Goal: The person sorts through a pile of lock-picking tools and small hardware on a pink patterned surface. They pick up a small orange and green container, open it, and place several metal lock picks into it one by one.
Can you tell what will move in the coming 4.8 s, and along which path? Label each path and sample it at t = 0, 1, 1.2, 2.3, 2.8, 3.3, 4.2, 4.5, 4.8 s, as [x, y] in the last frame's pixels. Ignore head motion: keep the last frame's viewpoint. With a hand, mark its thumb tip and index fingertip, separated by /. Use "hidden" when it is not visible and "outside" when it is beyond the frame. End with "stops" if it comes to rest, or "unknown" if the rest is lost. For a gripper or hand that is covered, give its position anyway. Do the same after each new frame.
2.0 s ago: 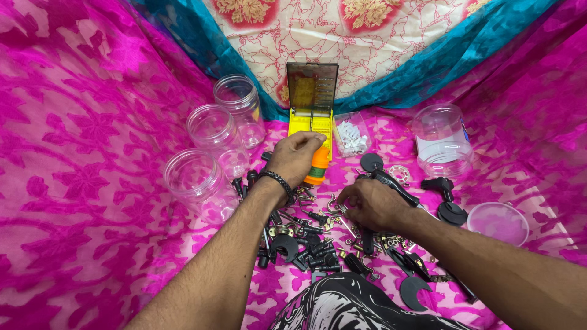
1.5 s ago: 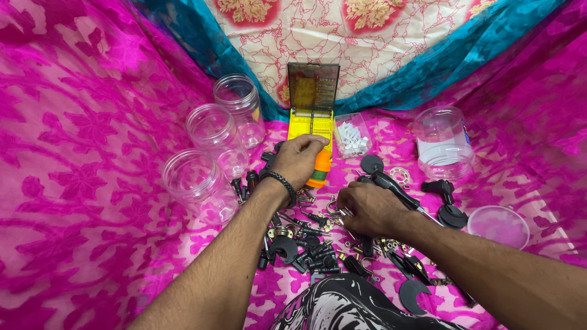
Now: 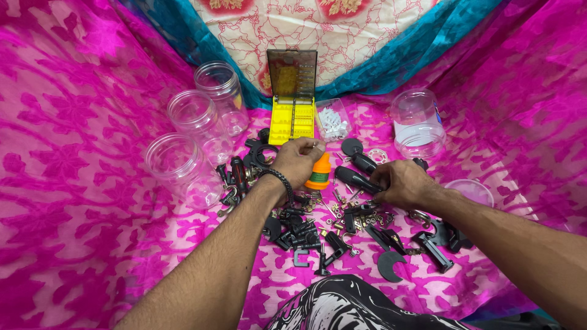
orange and green bit holder: [319, 171] [328, 173] [328, 172] [327, 170] [321, 159] [324, 150] [315, 127] [313, 124] [310, 121]
small metal bit: hidden hidden hidden [364, 164] [351, 145] [353, 138] [331, 106] [328, 108] [327, 110]
small metal bit: hidden hidden hidden [369, 166] [357, 149] hidden hidden hidden hidden
left hand: [324, 146]/[322, 146] [336, 147]/[333, 148] [334, 147]/[331, 149] [332, 143]/[330, 144] [322, 131]/[325, 134] [324, 127]/[326, 124] [327, 121]/[313, 105] stops
right hand: [377, 201]/[376, 182] [378, 212]/[377, 204] [382, 214]/[381, 208] [368, 156]/[356, 159] [355, 132]/[346, 135] [355, 128]/[346, 135] [345, 107]/[342, 106] [340, 106]/[337, 106] [336, 109]/[334, 109]

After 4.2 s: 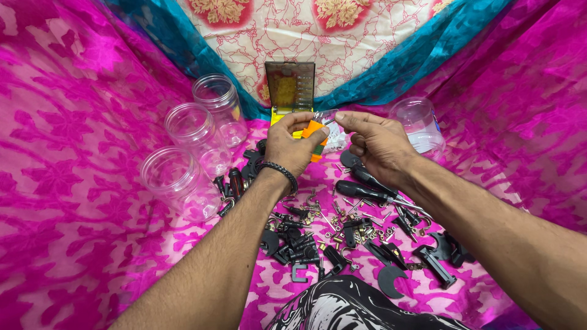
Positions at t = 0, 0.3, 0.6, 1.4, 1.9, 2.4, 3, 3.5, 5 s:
orange and green bit holder: [315, 138] [312, 135] [309, 132] [315, 144] [321, 136] [320, 133] [314, 128] [314, 129] [326, 134]
small metal bit: hidden hidden hidden hidden [341, 129] [333, 111] [330, 114] [328, 116] hidden
left hand: [326, 133]/[313, 117] [326, 133]/[315, 115] [325, 136]/[315, 116] [317, 116]/[319, 111] [322, 114]/[320, 103] [328, 121]/[317, 108] [329, 126]/[321, 107] [330, 128]/[324, 108] [325, 118]/[334, 102]
right hand: [343, 120]/[341, 119] [339, 118]/[336, 119] [335, 122]/[333, 122] [345, 147]/[337, 144] [346, 126]/[343, 131] [348, 110]/[338, 110] [337, 115]/[336, 119] [335, 120]/[333, 117] [359, 109]/[362, 104]

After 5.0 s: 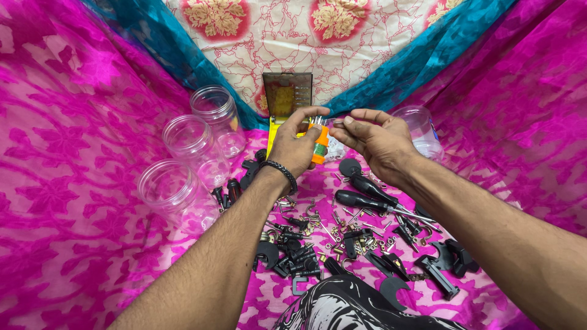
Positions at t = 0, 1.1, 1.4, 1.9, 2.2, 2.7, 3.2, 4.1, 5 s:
orange and green bit holder: [319, 143] [312, 138] [315, 141] [317, 153] [313, 160] [318, 176] [321, 176] [316, 150] [319, 156]
small metal bit: [338, 121] [325, 122] [324, 125] [328, 133] hidden hidden hidden hidden hidden
small metal bit: hidden hidden hidden hidden hidden [351, 214] [352, 213] [331, 135] [327, 140]
left hand: [319, 127]/[326, 112] [321, 131]/[311, 119] [323, 134]/[317, 116] [323, 132]/[321, 122] [321, 138]/[316, 134] [325, 155]/[321, 152] [328, 159]/[322, 149] [327, 146]/[313, 130] [331, 153]/[330, 132]
right hand: [351, 118]/[354, 114] [333, 119]/[348, 98] [329, 124]/[343, 107] [338, 130]/[339, 126] [361, 165]/[361, 162] [372, 220]/[366, 214] [365, 212]/[370, 212] [340, 130]/[336, 130] [332, 142]/[330, 147]

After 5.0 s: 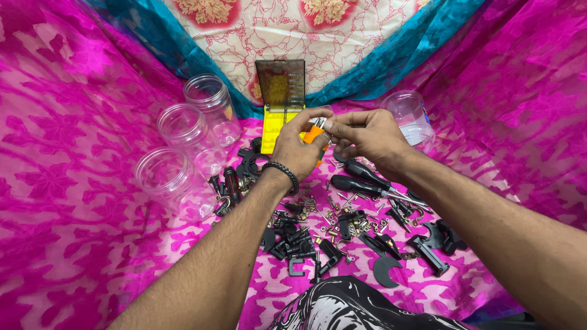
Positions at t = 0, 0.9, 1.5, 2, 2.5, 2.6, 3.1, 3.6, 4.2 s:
orange and green bit holder: [316, 140] [317, 158] [317, 155] [316, 149] [315, 147] [317, 149] [320, 152] [320, 147] [314, 140]
long black-handled screwdriver: [366, 189] [366, 189] [367, 176] [367, 178] [360, 177] [356, 174] [374, 182] stops
black-handled screwdriver: [369, 175] [369, 175] [376, 162] [377, 165] [373, 165] [367, 160] hidden hidden hidden
left hand: [327, 137]/[327, 115] [326, 144]/[322, 131] [327, 142]/[323, 129] [326, 135]/[323, 122] [326, 132]/[323, 118] [327, 133]/[325, 119] [337, 131]/[338, 126] [337, 133]/[338, 128] [330, 124]/[324, 123]
right hand: [328, 126]/[326, 131] [369, 197]/[366, 188] [371, 197]/[372, 196] [366, 206]/[379, 202] [361, 195]/[377, 197] [355, 179]/[369, 184] [342, 135]/[339, 144] [342, 134]/[339, 139] [353, 130]/[348, 133]

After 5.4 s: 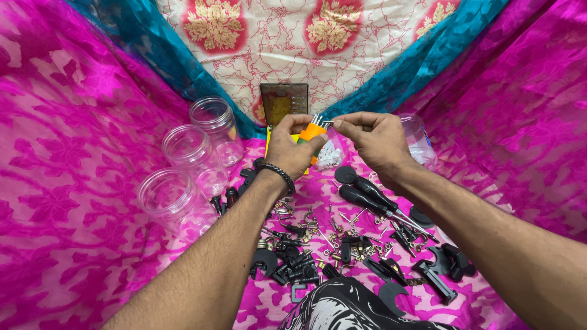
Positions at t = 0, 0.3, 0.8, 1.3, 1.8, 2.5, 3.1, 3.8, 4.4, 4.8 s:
orange and green bit holder: [311, 140] [307, 135] [305, 139] [313, 153] [315, 161] [317, 160] [315, 149] [311, 141] [319, 150] [321, 151]
small metal bit: [327, 122] [324, 125] [321, 130] [321, 137] hidden hidden hidden hidden hidden hidden
small metal bit: hidden hidden hidden hidden hidden [325, 142] [328, 129] [329, 129] hidden hidden
left hand: [325, 138]/[311, 120] [320, 136]/[313, 115] [318, 143]/[314, 121] [323, 146]/[324, 124] [317, 138]/[317, 137] [320, 139]/[315, 133] [320, 137]/[312, 125] [322, 138]/[312, 120] [328, 143]/[321, 118] [324, 140]/[319, 122]
right hand: [336, 125]/[335, 125] [331, 128]/[331, 126] [325, 132]/[325, 127] [327, 142]/[329, 137] [343, 161]/[346, 155] [327, 146]/[329, 147] [339, 129]/[335, 128] [337, 129]/[336, 124] [337, 131]/[340, 121] [355, 168]/[354, 163]

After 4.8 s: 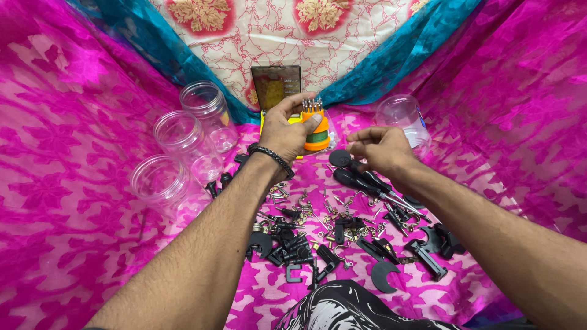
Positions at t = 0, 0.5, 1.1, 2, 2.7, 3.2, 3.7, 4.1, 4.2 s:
orange and green bit holder: [316, 130] [302, 151] [307, 161] [319, 163] [324, 157] [326, 159] [326, 154] [331, 142] [334, 136]
long black-handled screwdriver: [366, 188] [366, 188] [356, 186] [369, 207] stops
black-handled screwdriver: [373, 179] [369, 176] [364, 176] [366, 190] stops
small metal bit: hidden hidden [340, 161] [340, 161] [340, 158] [342, 161] [349, 158] [356, 136] [356, 126]
left hand: [318, 119]/[313, 99] [305, 146]/[295, 127] [312, 162]/[306, 144] [322, 165]/[311, 148] [329, 160]/[322, 143] [330, 170]/[324, 148] [331, 157]/[326, 138] [336, 140]/[331, 125] [340, 131]/[335, 119]
right hand: [351, 147]/[350, 142] [377, 190]/[376, 171] [361, 201]/[377, 168] [350, 172]/[345, 164] [345, 168]/[344, 161] [347, 171]/[349, 164] [354, 166]/[354, 164] [367, 139]/[364, 136] [366, 128]/[363, 124]

